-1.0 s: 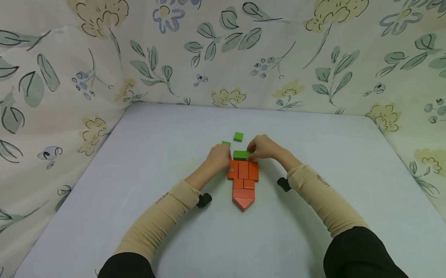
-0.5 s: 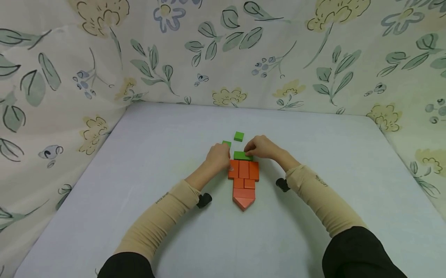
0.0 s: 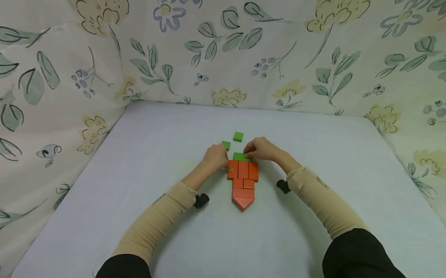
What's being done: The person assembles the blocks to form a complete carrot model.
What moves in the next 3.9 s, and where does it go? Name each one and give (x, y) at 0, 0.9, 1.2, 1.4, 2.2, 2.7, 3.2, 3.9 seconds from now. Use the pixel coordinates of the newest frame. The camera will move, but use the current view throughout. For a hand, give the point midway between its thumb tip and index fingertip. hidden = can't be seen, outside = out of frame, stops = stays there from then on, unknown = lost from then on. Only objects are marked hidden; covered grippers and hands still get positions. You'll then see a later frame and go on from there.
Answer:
small green square block: (238, 137) (238, 137) (238, 137) (238, 137) (238, 137) (238, 137) (245, 141) (255, 152)
right hand: (244, 156) (226, 145) (232, 146) (233, 146) (236, 146) (242, 135) (246, 139) (256, 151)

